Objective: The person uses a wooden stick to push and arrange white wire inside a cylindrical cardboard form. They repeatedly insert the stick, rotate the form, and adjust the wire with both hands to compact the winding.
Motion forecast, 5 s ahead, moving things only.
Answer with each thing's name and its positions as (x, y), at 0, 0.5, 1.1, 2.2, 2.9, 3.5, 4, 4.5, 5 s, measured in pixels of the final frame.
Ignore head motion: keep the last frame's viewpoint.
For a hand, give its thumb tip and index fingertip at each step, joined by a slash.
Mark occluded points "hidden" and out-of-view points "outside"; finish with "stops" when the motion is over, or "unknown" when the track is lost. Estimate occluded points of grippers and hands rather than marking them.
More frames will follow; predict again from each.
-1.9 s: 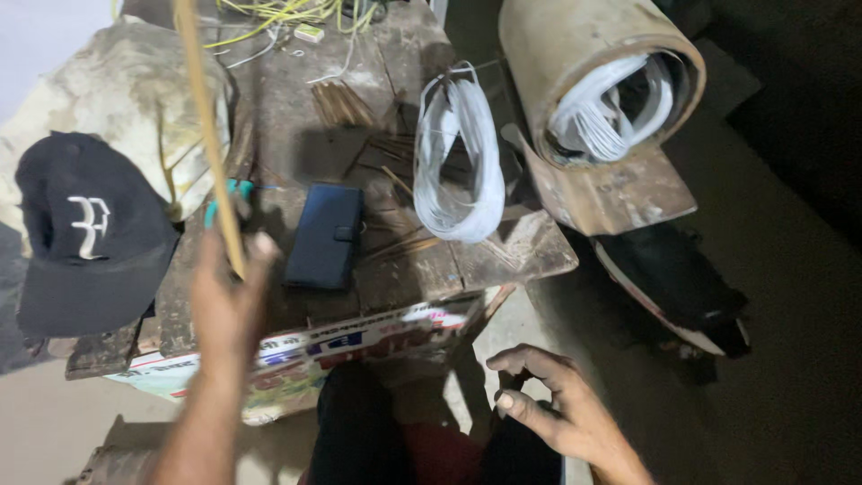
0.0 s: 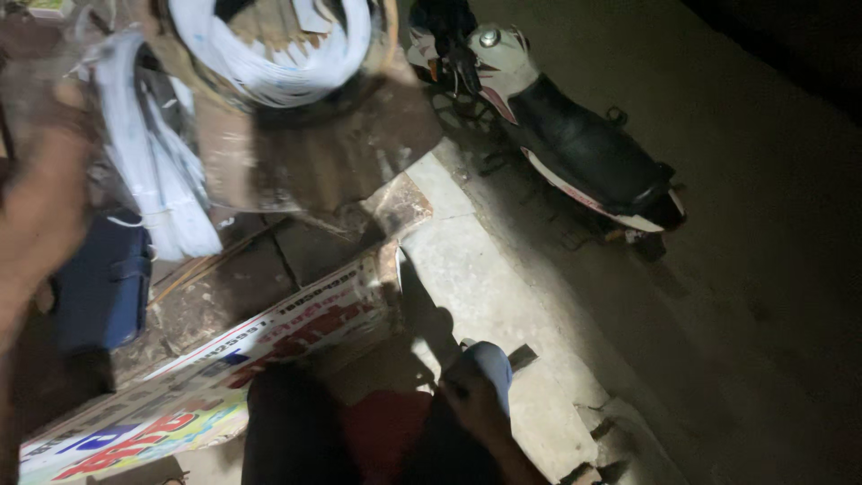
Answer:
beige cylinder with white wire winding: (276, 40) (276, 40) (276, 40) outside outside outside outside outside outside
left hand: (148, 137)/(119, 84) (213, 138)/(211, 83) (279, 59)/(263, 53) (231, 109)/(228, 94) (269, 95)/(239, 97) (247, 113)/outside (249, 141)/outside (170, 91)/outside outside
right hand: (437, 379)/(440, 372) (502, 193)/(506, 178) (327, 102)/(339, 56) (351, 116)/(354, 84) (310, 145)/(330, 148) (434, 66)/(439, 17) (445, 27)/outside (505, 11)/outside (556, 15)/outside

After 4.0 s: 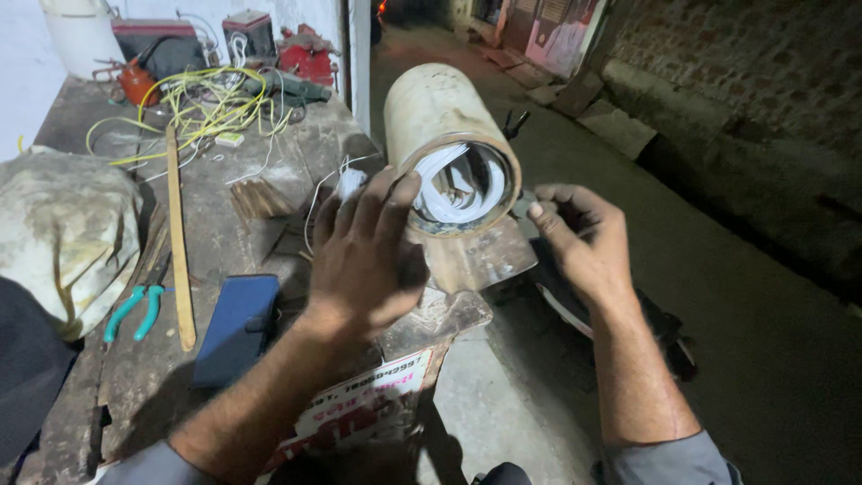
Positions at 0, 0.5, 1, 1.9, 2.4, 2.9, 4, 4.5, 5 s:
beige cylinder with white wire winding: (450, 148) (467, 156) (502, 176) (472, 200) stops
left hand: (413, 256)/(409, 176) (364, 221)/(373, 158) (382, 165)/(344, 102) (362, 215)/(368, 191) (426, 269)/(384, 208) (444, 242)/(416, 186) (414, 338)/(428, 287) (423, 328)/(480, 250) (483, 331)/(473, 238)
right hand: (533, 210)/(536, 194) (563, 203)/(575, 189) (604, 216)/(593, 184) (433, 366)/(476, 304) (524, 342)/(536, 314) (485, 262)/(518, 184) (521, 322)/(527, 290) (473, 316)/(480, 289) (479, 308)/(494, 285)

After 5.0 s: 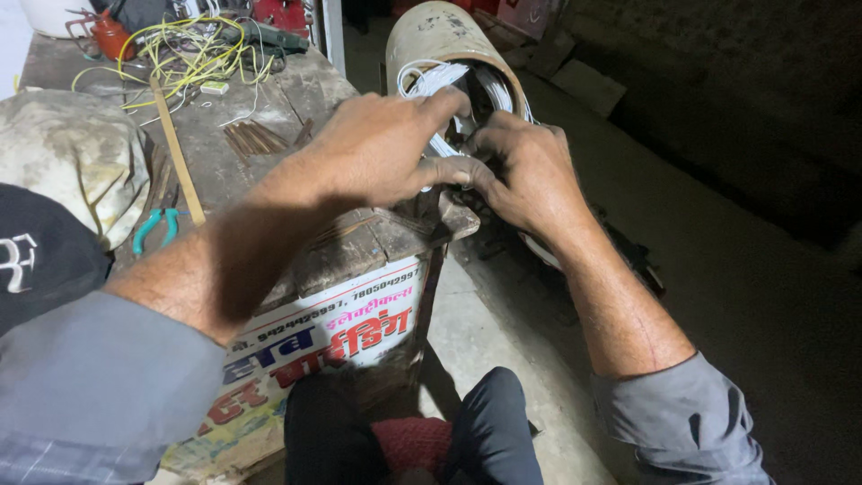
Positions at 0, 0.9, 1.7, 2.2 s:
left hand: (468, 178)/(455, 104) (442, 178)/(448, 143) (438, 168)/(454, 147) (447, 166)/(456, 144)
right hand: (464, 172)/(475, 154) (453, 182)/(472, 144) (472, 174)/(476, 151) (468, 147)/(484, 149)

